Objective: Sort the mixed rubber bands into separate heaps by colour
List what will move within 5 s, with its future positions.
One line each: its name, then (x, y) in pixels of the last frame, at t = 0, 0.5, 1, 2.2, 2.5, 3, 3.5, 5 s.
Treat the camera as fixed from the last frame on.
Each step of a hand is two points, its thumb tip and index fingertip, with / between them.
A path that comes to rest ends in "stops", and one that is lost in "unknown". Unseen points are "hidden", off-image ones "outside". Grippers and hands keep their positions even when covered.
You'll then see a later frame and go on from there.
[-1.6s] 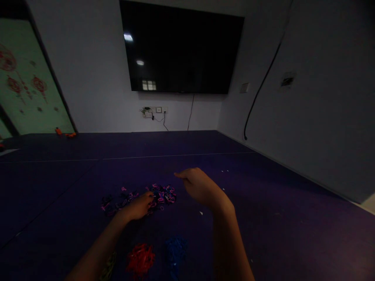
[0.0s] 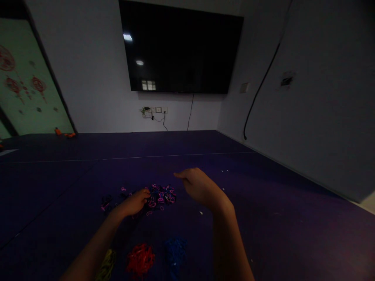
blue rubber band: (149, 196) (170, 240) hidden hidden hidden hidden hidden hidden
left hand: (145, 202)/(153, 204) (167, 243)/(176, 247) (170, 242)/(179, 249) (149, 188)/(153, 191) (147, 186)/(151, 188) (151, 192)/(155, 193) (155, 193)/(155, 198) unknown
right hand: (185, 180)/(170, 176) (185, 180)/(171, 175) (185, 180)/(170, 175) (189, 178)/(174, 172) (191, 178)/(174, 172) (191, 178)/(175, 172) (193, 178)/(176, 171) (196, 177)/(181, 170)

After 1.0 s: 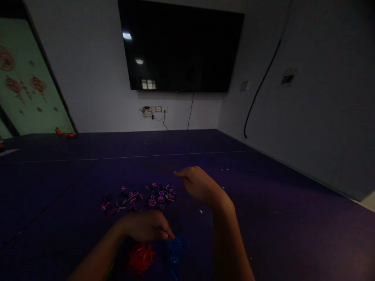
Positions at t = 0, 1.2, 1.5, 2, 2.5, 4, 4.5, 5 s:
blue rubber band: hidden hidden hidden hidden hidden hidden (178, 237) (178, 245)
left hand: (170, 240)/(179, 248) (149, 187)/(153, 190) (147, 185)/(151, 187) (151, 191)/(155, 192) (155, 192)/(155, 197) unknown
right hand: (185, 179)/(170, 174) (189, 177)/(173, 171) (190, 177)/(174, 171) (191, 177)/(175, 171) (192, 177)/(176, 170) (196, 176)/(180, 169) (199, 176)/(182, 169) (199, 175)/(184, 168)

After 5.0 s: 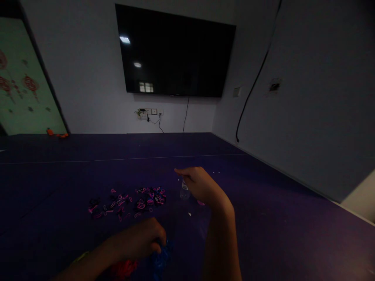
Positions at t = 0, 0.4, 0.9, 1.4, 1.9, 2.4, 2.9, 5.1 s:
left hand: (162, 252)/(165, 258) (162, 250)/(165, 263) (153, 206)/(154, 211) (147, 199)/(148, 202) (152, 194)/(152, 199) (144, 193)/(141, 196) (137, 190)/(135, 194) (137, 199)/(139, 198)

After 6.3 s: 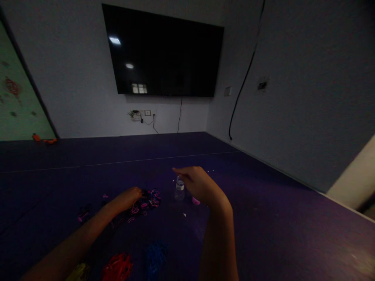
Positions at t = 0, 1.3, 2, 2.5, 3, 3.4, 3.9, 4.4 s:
left hand: (139, 200)/(142, 205) (153, 259)/(166, 259) (160, 264)/(161, 257) (153, 199)/(158, 199) (151, 200)/(150, 206) (154, 189)/(156, 192) (155, 189)/(155, 192) (149, 195)/(149, 196)

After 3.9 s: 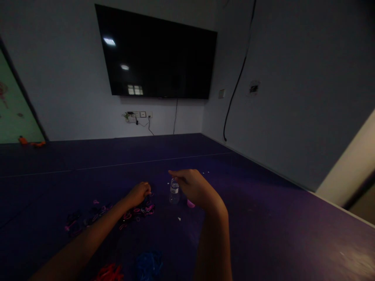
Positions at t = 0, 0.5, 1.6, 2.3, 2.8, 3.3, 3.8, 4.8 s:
left hand: (150, 192)/(150, 196) (143, 199)/(143, 200) (141, 195)/(144, 198) (145, 198)/(144, 203) unknown

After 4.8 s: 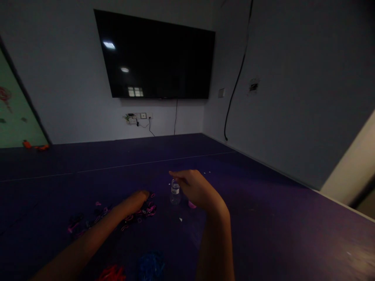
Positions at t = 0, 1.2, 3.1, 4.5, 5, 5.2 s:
small bunch of dark rubber bands: hidden (142, 189) hidden (139, 203) (139, 205) hidden
left hand: (144, 203)/(148, 203) (143, 187)/(143, 195) (146, 209)/(150, 210) (142, 207)/(143, 208) (145, 208)/(146, 209) (144, 210)/(149, 212)
right hand: (178, 180)/(165, 172) (146, 190)/(141, 196) (153, 189)/(142, 189) (173, 179)/(163, 174) (175, 179)/(166, 173) (174, 179)/(166, 173)

